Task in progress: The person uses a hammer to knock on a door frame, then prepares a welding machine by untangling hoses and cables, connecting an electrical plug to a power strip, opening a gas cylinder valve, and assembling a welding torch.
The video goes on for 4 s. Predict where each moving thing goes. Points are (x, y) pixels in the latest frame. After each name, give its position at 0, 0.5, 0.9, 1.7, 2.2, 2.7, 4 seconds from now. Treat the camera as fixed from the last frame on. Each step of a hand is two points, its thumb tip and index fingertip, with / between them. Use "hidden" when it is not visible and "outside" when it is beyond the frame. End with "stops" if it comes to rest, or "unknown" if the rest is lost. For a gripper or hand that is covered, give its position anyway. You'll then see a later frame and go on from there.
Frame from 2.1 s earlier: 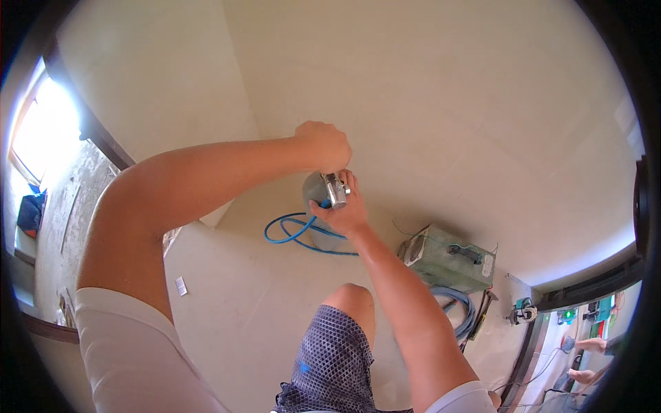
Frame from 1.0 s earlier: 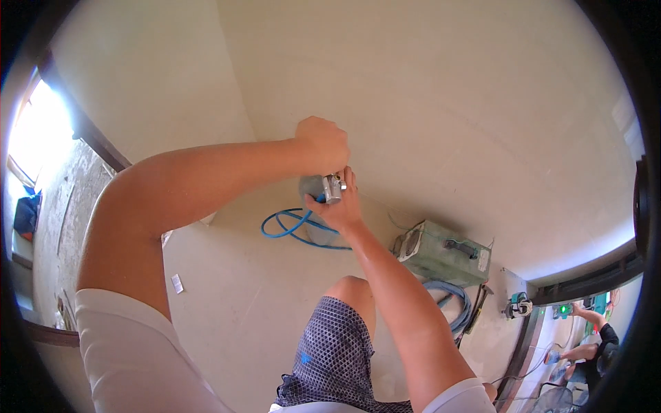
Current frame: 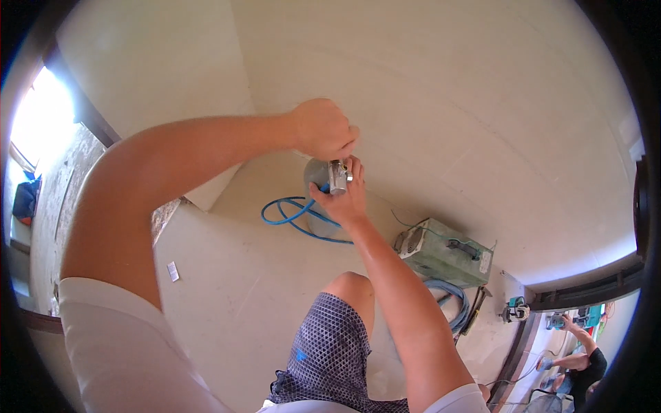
grey gas cylinder with blue valve wheel: (321, 178) (329, 172) (323, 173) (316, 176) (308, 174) stops
left hand: (345, 147)/(334, 140) (310, 147)/(316, 138) (315, 166)/(317, 148) (307, 168)/(309, 149) (306, 162)/(308, 145) (356, 256)/(359, 231) (433, 234)/(426, 219)
right hand: (313, 184)/(335, 158) (334, 190)/(347, 158) (321, 164)/(339, 166) (316, 171)/(327, 164) (301, 178)/(315, 164) (424, 369)/(432, 360) (401, 373)/(405, 374)

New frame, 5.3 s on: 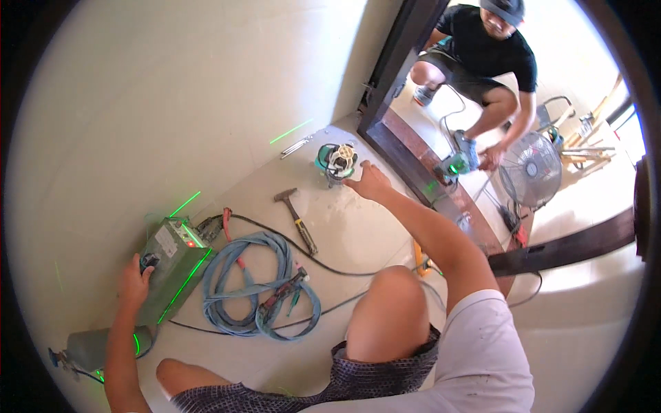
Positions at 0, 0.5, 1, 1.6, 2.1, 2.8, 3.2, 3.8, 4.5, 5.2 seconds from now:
green laser level with white cage top: (337, 162) (335, 158) (320, 164) (255, 171) (255, 185) stops
welding torch with blue-grey sleeved hose: (256, 289) (256, 289) (256, 289) (256, 289) (256, 289) (259, 292) (292, 281) (303, 290) (299, 303) (308, 295)
left hand: (149, 267)/(136, 255) (146, 274)/(133, 260) (149, 272)/(136, 260) (150, 271)/(140, 257) (149, 274)/(139, 259) (214, 302)/(197, 282) (275, 303)/(268, 293) (338, 329)/(344, 314) (284, 316)/(260, 308) (308, 331)/(277, 311)
right hand: (345, 184)/(361, 164) (339, 169)/(346, 148) (329, 166)/(320, 143) (267, 174)/(254, 151) (241, 228)/(233, 214) (246, 262)/(238, 250) (271, 241)/(293, 244) (245, 217)/(250, 226) (298, 234)/(303, 233) (279, 306)/(285, 313)

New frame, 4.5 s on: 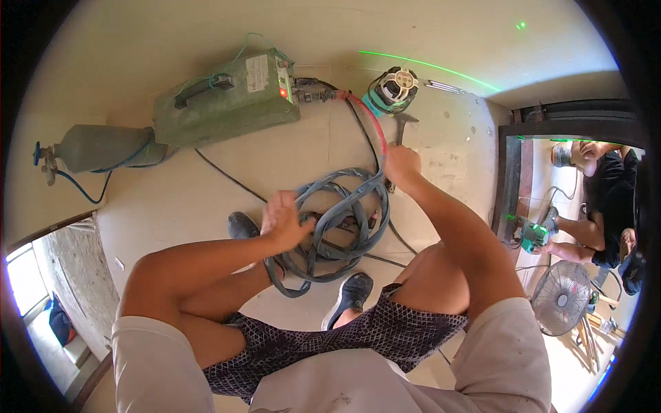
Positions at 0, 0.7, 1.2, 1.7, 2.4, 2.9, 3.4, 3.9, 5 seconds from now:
green laser level with white cage top: (393, 90) (393, 90) (393, 90) (393, 90) (393, 90) (396, 89) (382, 82) (386, 84) (387, 79)
welding torch with blue-grey sleeved hose: (336, 225) (348, 222) (334, 228) (340, 211) (349, 206) (358, 202) stops
left hand: (314, 228)/(298, 201) (320, 254)/(307, 213) (340, 298)/(320, 250) (205, 95)/(198, 76) (219, 87)/(212, 79) (216, 92)/(206, 83) (218, 94)/(208, 81) (216, 95)/(207, 81) (212, 97)/(203, 83)
right hand: (386, 162)/(390, 165) (313, 210)/(311, 218) (313, 234)/(307, 243) (367, 232)/(362, 234) (373, 224)/(375, 209) (411, 101)/(415, 70) (387, 93)/(403, 65) (390, 106)/(411, 62) (378, 86)/(404, 78)

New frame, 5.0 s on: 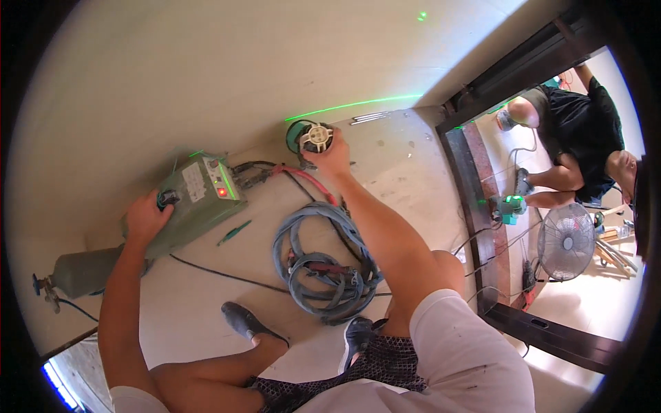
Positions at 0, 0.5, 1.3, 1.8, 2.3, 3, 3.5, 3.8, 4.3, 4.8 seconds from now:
green laser level with white cage top: (311, 139) (300, 139) stops
welding torch with blue-grey sleeved hose: (324, 263) (324, 263) (324, 263) (324, 263) (324, 263) (324, 263) (324, 263) (321, 260) (340, 294) (398, 320)
left hand: (170, 208)/(158, 196) (172, 207)/(160, 191) (170, 208)/(158, 196) (169, 209)/(159, 196) (171, 208)/(161, 195) (169, 208)/(159, 194) (168, 207)/(163, 184) (166, 206)/(161, 186) (166, 210)/(161, 191) (163, 212)/(157, 192)
right hand: (305, 150)/(325, 132) (307, 153)/(333, 127) (307, 161)/(315, 168) (320, 159)/(327, 157) (298, 149)/(310, 125) (317, 185)/(341, 170) (326, 254)/(330, 247) (325, 277)/(331, 264) (368, 329)/(382, 326) (475, 363)/(477, 360)

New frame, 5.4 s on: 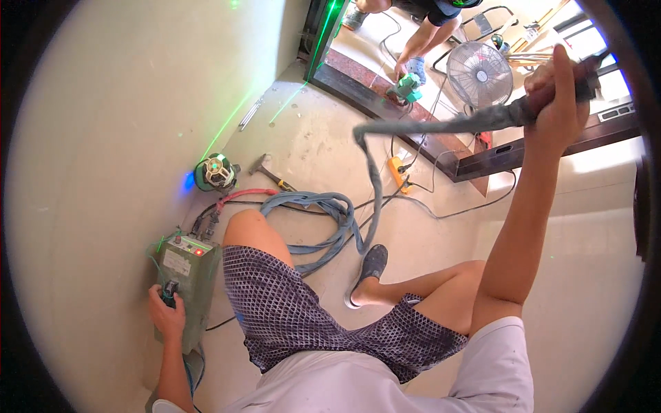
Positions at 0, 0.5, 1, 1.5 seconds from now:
welding torch with blue-grey sleeved hose: (370, 165) (420, 169) (490, 152) hidden
left hand: (175, 295)/(159, 285) (409, 105)/(370, 38) unknown

